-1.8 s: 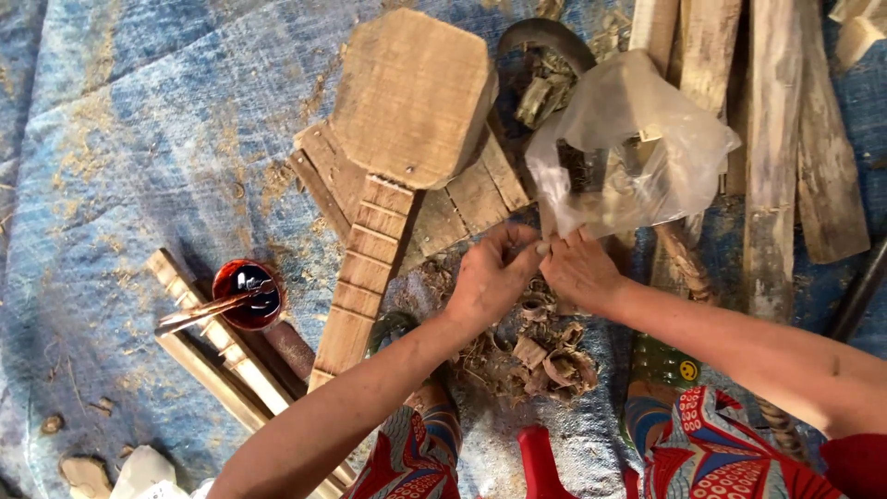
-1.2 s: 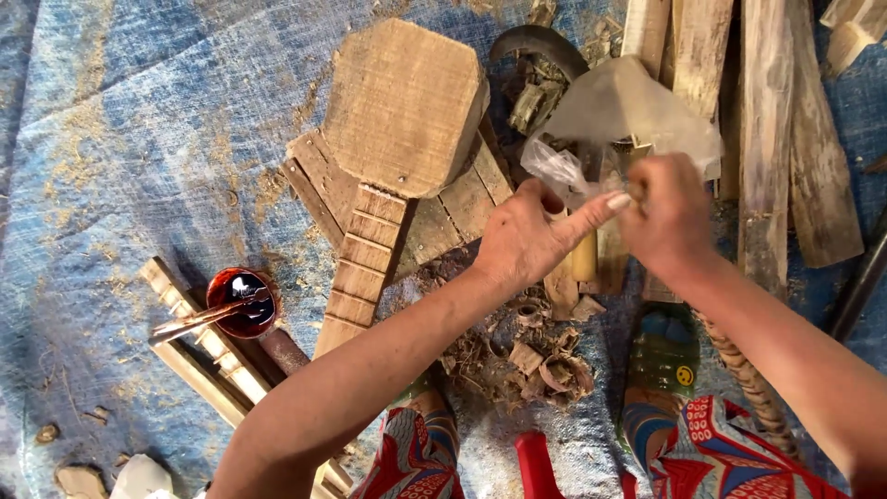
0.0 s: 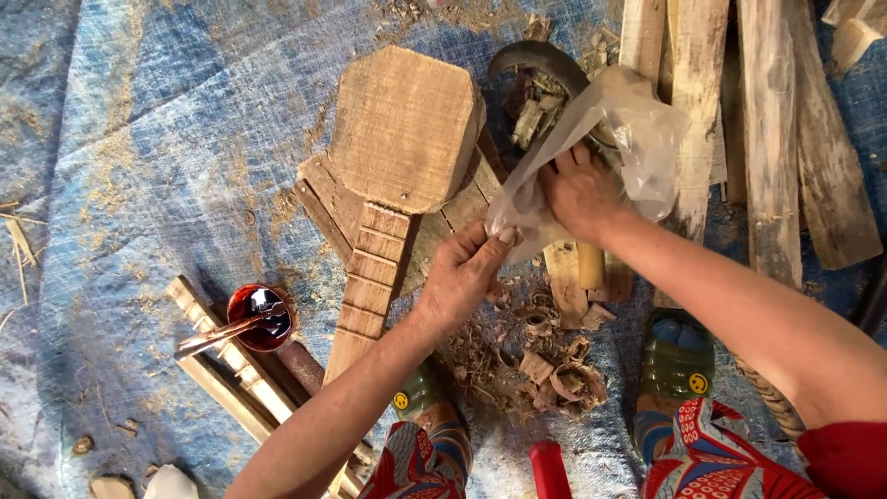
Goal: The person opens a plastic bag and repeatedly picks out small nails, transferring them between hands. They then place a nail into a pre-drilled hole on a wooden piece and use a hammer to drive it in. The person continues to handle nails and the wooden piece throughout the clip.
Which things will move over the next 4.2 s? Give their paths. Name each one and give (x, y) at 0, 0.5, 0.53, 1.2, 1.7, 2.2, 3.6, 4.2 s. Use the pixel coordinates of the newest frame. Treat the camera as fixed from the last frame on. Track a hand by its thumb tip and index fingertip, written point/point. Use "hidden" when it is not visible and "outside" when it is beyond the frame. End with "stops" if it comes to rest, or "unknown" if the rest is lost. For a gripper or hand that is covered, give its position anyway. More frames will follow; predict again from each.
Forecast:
translucent plastic bag: (610, 139) (597, 145) (594, 143) (588, 145) (609, 149) (618, 148) (623, 135) (623, 136)
handful of small nails: hidden hidden hidden hidden (608, 193) (603, 203) (623, 232) (627, 236)
left hand: (506, 229)/(514, 252) (507, 244)/(518, 262) (507, 242)/(518, 260) (503, 240)/(514, 257) (507, 242)/(517, 257) (509, 243)/(516, 261) (575, 223)/(591, 203) (584, 215)/(592, 206)
right hand: (549, 189)/(543, 166) (535, 201)/(547, 166) (538, 200)/(548, 169) (550, 191)/(552, 173) (612, 187)/(615, 173) (636, 170)/(602, 171) (673, 196)/(613, 193) (673, 205)/(608, 193)

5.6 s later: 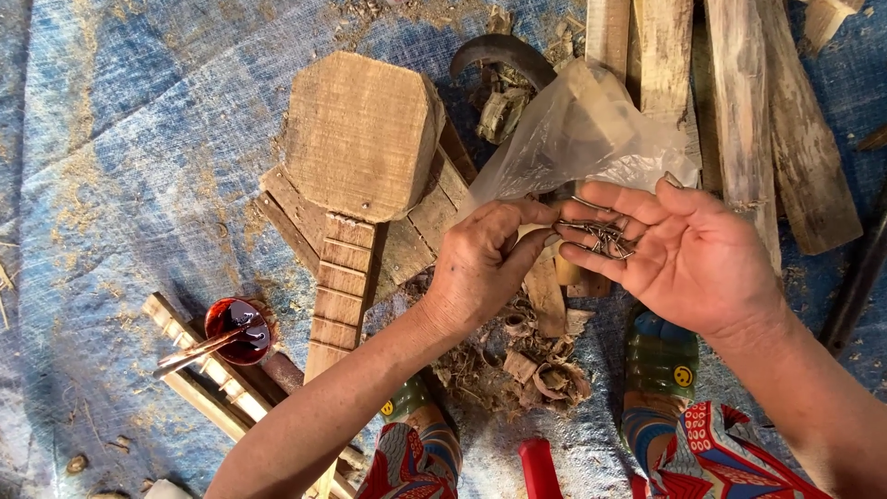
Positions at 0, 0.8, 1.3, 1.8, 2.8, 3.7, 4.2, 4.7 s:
handful of small nails: (599, 237) (601, 237) (587, 191) hidden hidden (567, 199) (571, 212) (571, 234)
left hand: (538, 242)/(548, 221) (493, 251)/(435, 233) (493, 248)/(481, 272) (487, 250)/(483, 268) (489, 244)/(488, 261) (493, 249)/(491, 266) (494, 253)/(492, 266) (488, 253)/(473, 242)
right hand: (662, 188)/(591, 191) (658, 188)/(618, 198) (594, 196)/(584, 179) (532, 190)/(542, 163) (541, 168)/(531, 163) (579, 168)/(543, 159) (602, 165)/(548, 168) (608, 191)/(543, 192)

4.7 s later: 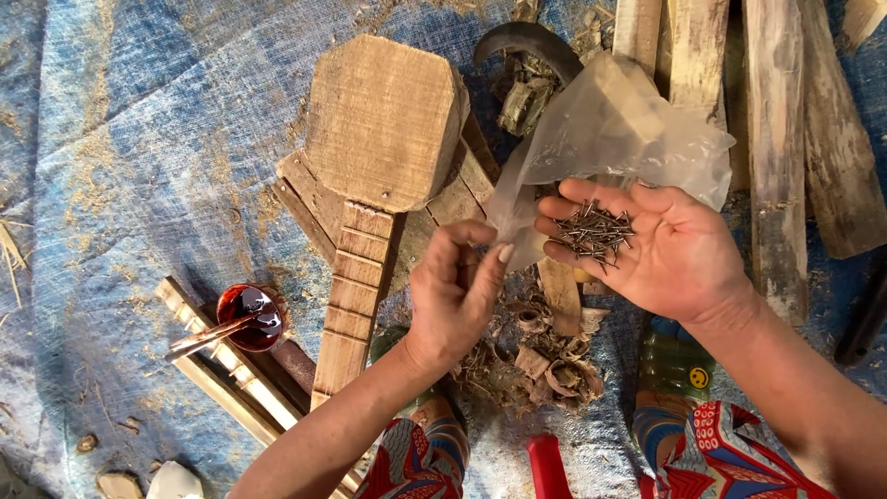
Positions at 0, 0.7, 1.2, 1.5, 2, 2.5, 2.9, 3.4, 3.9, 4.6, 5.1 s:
handful of small nails: (595, 231) (584, 247) (587, 245) (593, 244) (588, 246) (590, 250) (595, 249) (591, 251) (605, 258) (600, 252) (614, 212)
single small nail: hidden hidden hidden hidden hidden hidden (545, 257) (534, 260) (521, 263) (501, 260) hidden
left hand: (508, 250)/(494, 238) (567, 310)/(588, 268) (566, 327)/(595, 287) (562, 315)/(567, 266) (574, 310)/(586, 258) (570, 321)/(599, 280) (536, 283)/(536, 273) (542, 266)/(549, 220) (470, 231)/(550, 215) (501, 269)/(518, 229) (527, 347)/(541, 333)
right hand: (634, 187)/(565, 187) (628, 201)/(554, 200) (630, 197)/(556, 197) (637, 199)/(563, 198) (630, 206)/(556, 207) (631, 207)/(558, 206) (640, 205)/(568, 201) (641, 201)/(612, 210) (645, 210)/(575, 206) (644, 206)/(606, 217) (630, 186)/(602, 171)

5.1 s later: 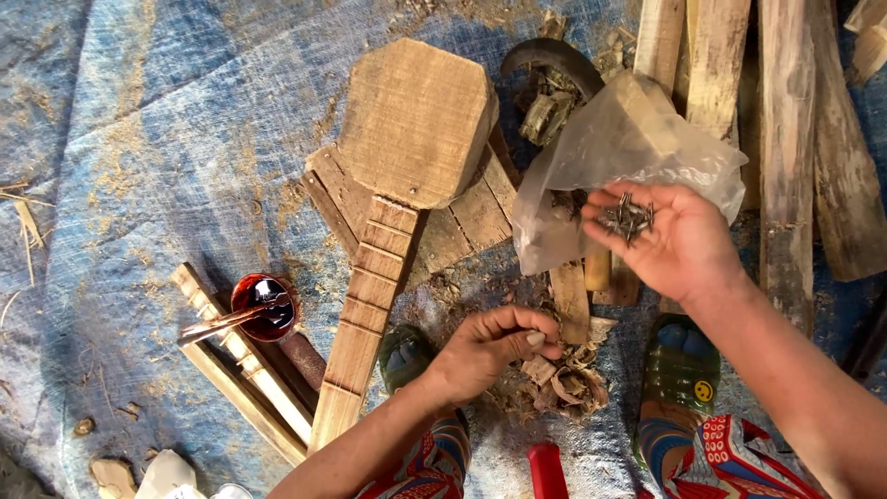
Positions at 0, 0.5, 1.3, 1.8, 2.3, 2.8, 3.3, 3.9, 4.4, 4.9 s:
translucent plastic bag: (628, 152) (628, 152) (607, 116) (411, 116) (167, 115) (195, 261) stops
single small nail: hidden hidden hidden hidden hidden hidden (316, 294) (358, 285) (331, 317) (324, 325)
left hand: (537, 345)/(551, 332) (538, 315)/(555, 307) (428, 246)/(435, 219) (351, 274)/(356, 257) (368, 270)/(365, 254) (317, 286)/(312, 272) (325, 296)/(322, 273) (328, 345)/(293, 321) (313, 345)/(301, 320) (312, 344)/(301, 318)
right hand: (643, 193)/(616, 179) (659, 238)/(733, 149) (675, 120)/(665, 103) unknown

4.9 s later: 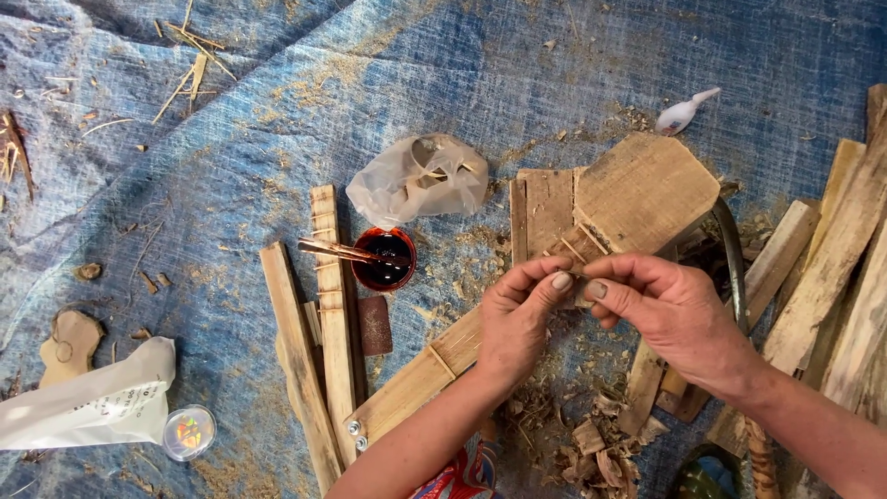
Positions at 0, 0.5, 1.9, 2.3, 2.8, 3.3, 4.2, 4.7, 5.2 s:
single small nail: (579, 277) (586, 276) (585, 278) (582, 282) (589, 289) (640, 321) (725, 376) (711, 384) (671, 364)
left hand: (565, 283)/(566, 262) (574, 292)/(571, 272) (569, 289)/(569, 260) (571, 292)/(576, 273) (577, 296)/(583, 281) (569, 293)/(573, 281) (728, 377)/(730, 364) (713, 383)/(714, 377) (671, 365)/(665, 364)
right hand: (602, 299)/(582, 275) (612, 288)/(592, 280) (613, 288)/(594, 282) (604, 293)/(578, 284) (617, 305)/(587, 286) (610, 357)/(604, 358) (723, 395)/(709, 391) (712, 399)/(699, 393) (719, 384)/(747, 361)

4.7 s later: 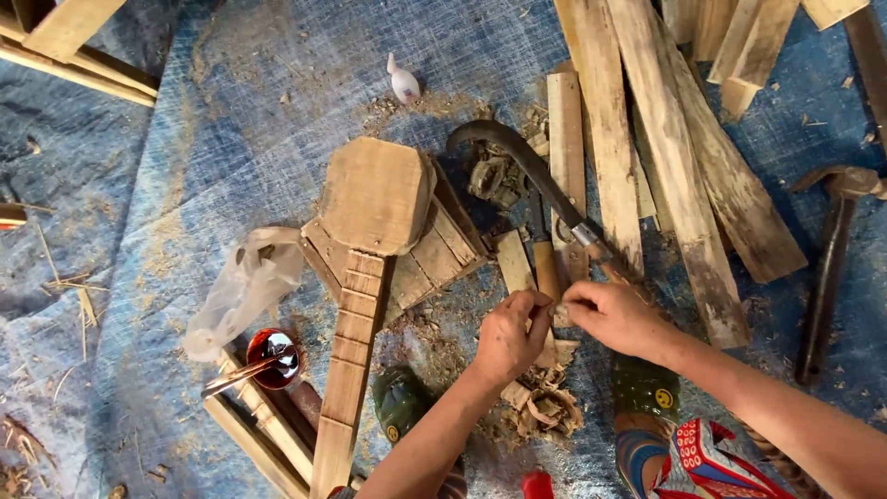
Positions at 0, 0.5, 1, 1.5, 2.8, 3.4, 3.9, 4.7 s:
single small nail: (557, 304) (532, 297) (548, 287) (546, 265) (164, 398) (320, 375) (420, 360) (429, 274)
long-handled sickle: (585, 236) (590, 241) (623, 214) (600, 211) stops
claw hammer: (830, 263) (830, 263) (830, 263) (816, 286) hidden (427, 386) (441, 388) (493, 380)
left hand: (548, 308)/(546, 302) (530, 300)/(530, 299) (539, 290)/(536, 291) (537, 273)/(534, 271) (230, 379)/(234, 375) (365, 402)/(367, 399) (410, 370)/(416, 368) (423, 282)/(421, 273)
right hand: (570, 312)/(563, 311) (599, 275)/(605, 242) (626, 240)/(640, 229) (798, 296)/(824, 293) unknown

